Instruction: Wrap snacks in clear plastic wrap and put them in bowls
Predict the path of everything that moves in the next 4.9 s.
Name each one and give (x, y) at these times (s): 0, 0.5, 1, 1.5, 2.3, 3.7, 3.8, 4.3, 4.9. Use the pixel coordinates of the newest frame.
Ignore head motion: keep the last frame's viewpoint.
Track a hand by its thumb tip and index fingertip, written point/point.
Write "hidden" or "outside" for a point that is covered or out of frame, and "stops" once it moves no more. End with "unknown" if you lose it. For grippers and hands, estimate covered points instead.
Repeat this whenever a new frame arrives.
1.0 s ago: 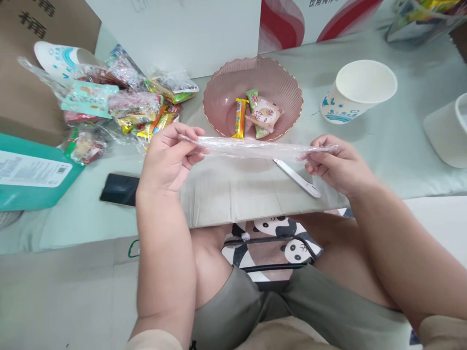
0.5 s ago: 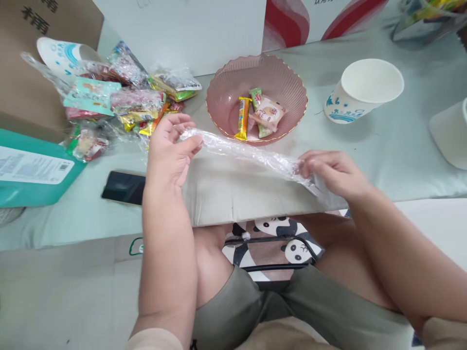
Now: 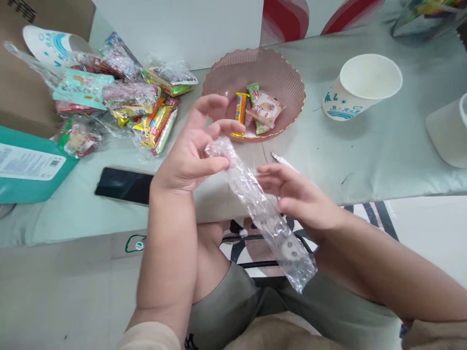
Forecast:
clear plastic wrap: (261, 212) (229, 183) (308, 135) (259, 159) (277, 176) (398, 54) (401, 51) hidden hidden
bunch of yellow, red and green snack bars: (156, 124) (156, 124) (156, 124) (156, 124) (156, 124) (156, 124) (156, 124) (156, 124) (142, 152)
clear plastic wrap: (152, 130) (152, 130) (152, 130) (152, 130) (152, 130) (152, 130) (152, 130) (152, 130) (141, 154)
left hand: (234, 163)/(223, 106) (207, 120)/(205, 120) (246, 173)/(239, 178) (259, 123)/(280, 148) (291, 153)/(288, 175) (284, 164)/(257, 176) (281, 161)/(255, 175) (156, 91)/(161, 115) outside/(2, 174)
right hand: (273, 203)/(258, 176) (245, 254)/(240, 263) (357, 117)/(338, 104) (269, 214)/(252, 216) (278, 200)/(280, 213) unknown

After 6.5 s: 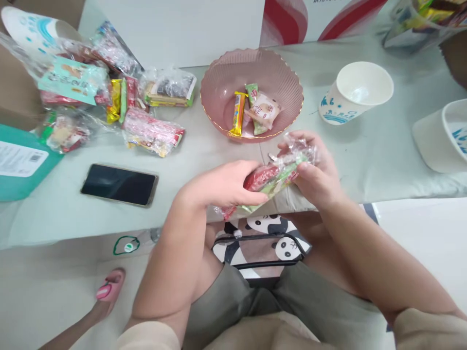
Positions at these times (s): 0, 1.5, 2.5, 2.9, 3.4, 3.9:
bunch of yellow, red and green snack bars: (270, 180) (272, 172) (252, 168) (273, 177) (277, 165) (275, 163)
clear plastic wrap: (281, 170) (277, 167) (262, 176) (278, 177) (280, 161) (280, 158)
left hand: (268, 198)/(262, 189) (287, 167)/(269, 141) (245, 129)/(233, 123) (272, 144)/(269, 140) unknown
right hand: (291, 166)/(285, 141) (287, 147)/(287, 145) (284, 233)/(276, 200) (283, 212)/(286, 210) (272, 188)/(283, 152) (274, 183)/(280, 151)

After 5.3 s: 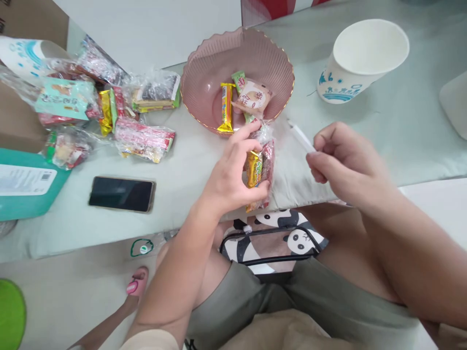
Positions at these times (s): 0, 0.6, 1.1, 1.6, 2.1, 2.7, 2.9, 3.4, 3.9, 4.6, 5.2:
bunch of yellow, red and green snack bars: (260, 168) (257, 162) (227, 130) (183, 120) (213, 138) (252, 142) (228, 138) (256, 160) (258, 157) (263, 154) (269, 162)
clear plastic wrap: (262, 163) (260, 159) (226, 120) (179, 112) (214, 131) (255, 137) (233, 138) (260, 153) (261, 152) (273, 152) (277, 144)
white utility knife: (303, 139) (294, 143) (286, 162) (262, 178) (279, 152) (310, 142) stops
left hand: (269, 181)/(264, 152) (271, 175)/(263, 145) (253, 152)/(214, 114) (197, 157)/(132, 106) (226, 158)/(186, 105) (258, 144)/(237, 117) (212, 123)/(193, 105) (275, 155)/(238, 110) (263, 143)/(241, 111) (264, 142)/(243, 115) (265, 133)/(251, 126)
right hand: (310, 156)/(314, 155) (305, 153)/(292, 146) (296, 172)/(277, 166) (273, 186)/(260, 178) (284, 157)/(278, 155) (272, 171)/(271, 175) (272, 185)/(269, 191) (268, 180)/(268, 148) (271, 163)/(269, 152) (296, 177)/(297, 187) (277, 158)/(280, 154)

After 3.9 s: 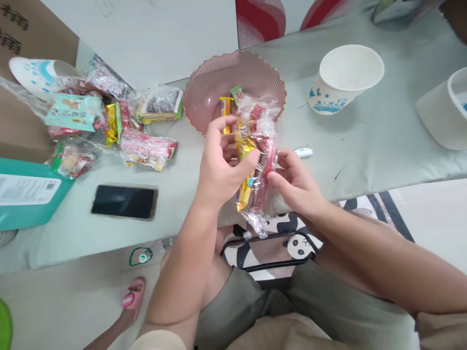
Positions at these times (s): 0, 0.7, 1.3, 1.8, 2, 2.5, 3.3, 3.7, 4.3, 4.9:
bunch of yellow, red and green snack bars: (255, 165) (258, 163) (264, 169) (271, 167) (275, 170) (278, 164) (279, 168) (248, 180) (245, 179) (243, 67)
clear plastic wrap: (258, 160) (268, 160) (273, 153) (269, 157) (261, 152) (251, 144) (193, 133) (178, 151) (165, 155) (161, 156)
left hand: (260, 152)/(239, 124) (261, 151)/(241, 128) (261, 143)/(249, 137) (259, 141)/(253, 152) (246, 136)/(243, 149) (230, 129)/(225, 144) (123, 124)/(132, 142) (123, 135)/(128, 140) (97, 141)/(105, 149) (109, 141)/(110, 143)
right hand: (267, 171)/(266, 160) (289, 182)/(291, 191) (273, 166)/(276, 161) (274, 170)/(283, 145) (281, 170)/(289, 141) (275, 168)/(284, 162) (274, 174)/(277, 169) (238, 195)/(237, 163) (241, 197)/(240, 184) (223, 85)/(226, 69)

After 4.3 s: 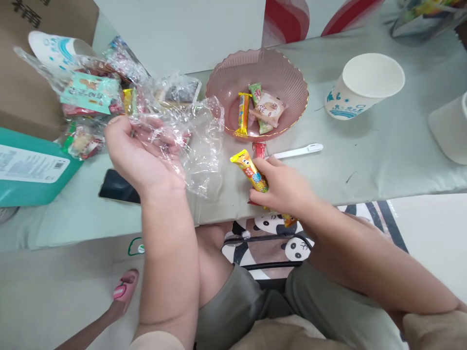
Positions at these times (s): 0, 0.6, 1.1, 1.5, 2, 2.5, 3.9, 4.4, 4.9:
bunch of yellow, red and green snack bars: (257, 175) (269, 63) (252, 100) stops
clear plastic wrap: (186, 141) (183, 142) (188, 147) (268, 179) (294, 171) (295, 178) (271, 147) (273, 140) (278, 140)
left hand: (124, 119)/(133, 128) (135, 121)/(137, 123) (152, 115)/(149, 126) (256, 137)/(246, 149) (288, 199)/(280, 146) (278, 162)/(273, 152) (222, 116)/(205, 106) (207, 130)/(199, 106) (223, 136)/(220, 126)
right hand: (254, 191)/(253, 179) (250, 78)/(254, 63) (293, 120)/(284, 114) (293, 159)/(295, 117) (330, 127)/(332, 141) (343, 122)/(353, 143) (343, 130)/(353, 118) (340, 151)/(349, 136) (343, 140)/(341, 140)

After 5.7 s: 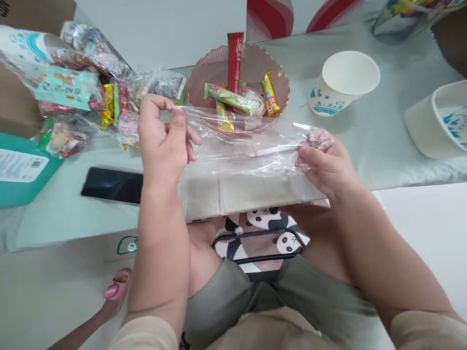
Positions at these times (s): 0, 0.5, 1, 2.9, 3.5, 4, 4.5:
clear plastic wrap: (247, 141) (245, 136) (253, 142) (261, 165) (308, 148) (268, 156) (251, 156)
left hand: (179, 101)/(174, 111) (174, 101)/(170, 110) (217, 137)/(211, 136) (222, 138)/(218, 136) (263, 187)/(249, 189) (255, 135)/(255, 146) (253, 143)/(251, 147)
right hand: (294, 150)/(309, 143) (295, 146)/(299, 147) (301, 141)/(306, 138) (314, 196)/(279, 202) (340, 140)/(300, 157) (269, 185)/(266, 208) (282, 153)/(278, 165)

